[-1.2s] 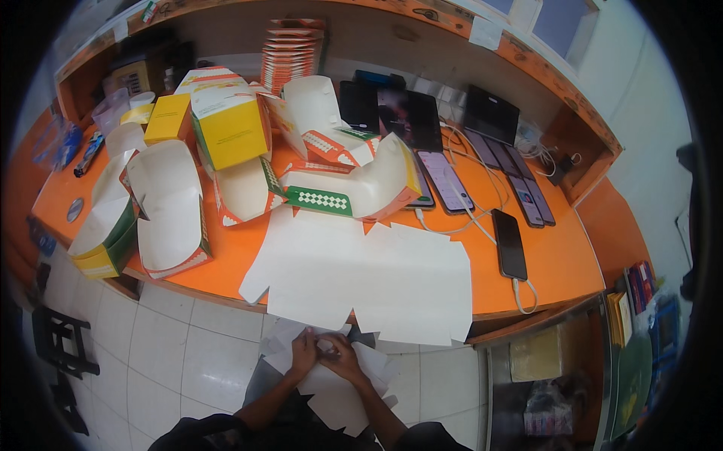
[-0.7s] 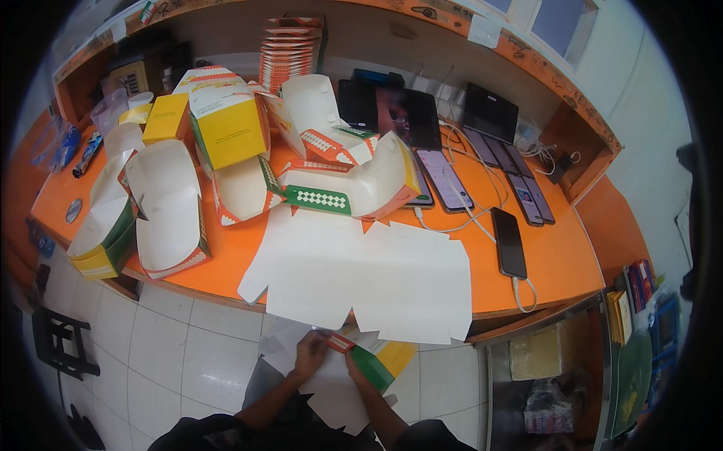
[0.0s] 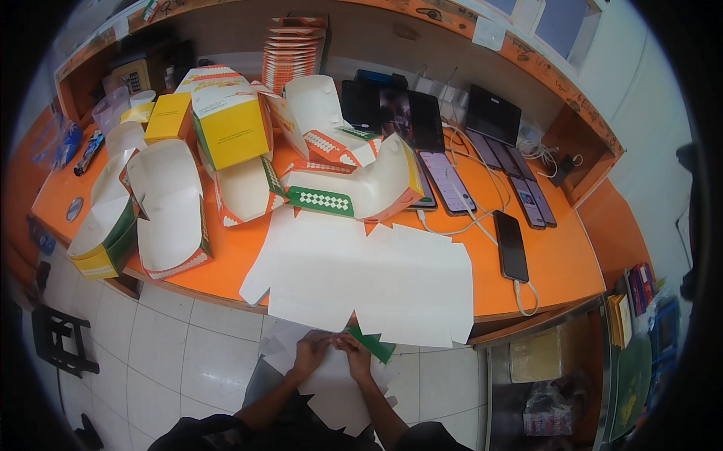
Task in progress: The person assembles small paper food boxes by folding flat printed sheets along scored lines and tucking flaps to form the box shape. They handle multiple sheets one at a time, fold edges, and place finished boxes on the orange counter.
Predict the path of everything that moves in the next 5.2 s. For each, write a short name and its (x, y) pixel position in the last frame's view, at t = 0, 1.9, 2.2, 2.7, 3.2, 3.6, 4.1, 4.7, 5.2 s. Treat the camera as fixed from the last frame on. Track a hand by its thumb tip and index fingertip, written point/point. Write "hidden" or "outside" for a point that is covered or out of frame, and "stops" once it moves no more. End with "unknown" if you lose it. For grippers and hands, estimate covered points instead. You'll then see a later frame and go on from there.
partly folded green, yellow and orange paper food box: (364, 344) (366, 362) (369, 360) (368, 357) (372, 355) (373, 355) (359, 347) (353, 346) (364, 343)

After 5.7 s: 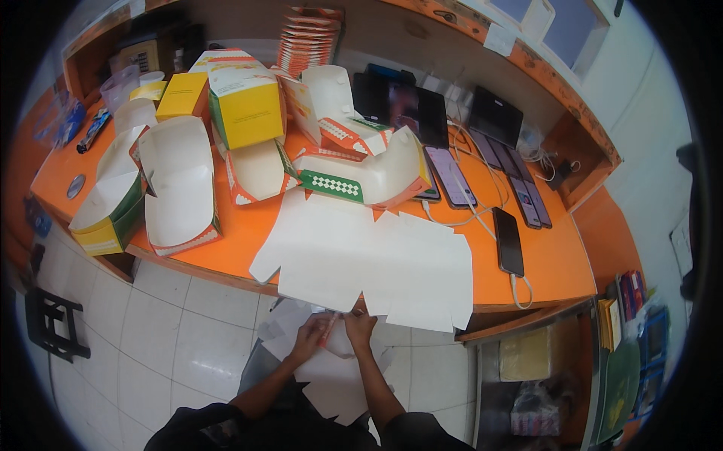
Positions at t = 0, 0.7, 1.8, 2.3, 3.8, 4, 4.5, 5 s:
partly folded green, yellow and orange paper food box: (345, 329) (357, 334) (332, 345) (334, 347) (335, 356) stops
right hand: (349, 308)/(353, 303) (352, 319)/(354, 316) (324, 324)/(327, 320) (330, 324)/(331, 321) (319, 337)/(320, 332) (324, 325)/(331, 322) (322, 318)/(331, 319) (323, 327)/(326, 322)

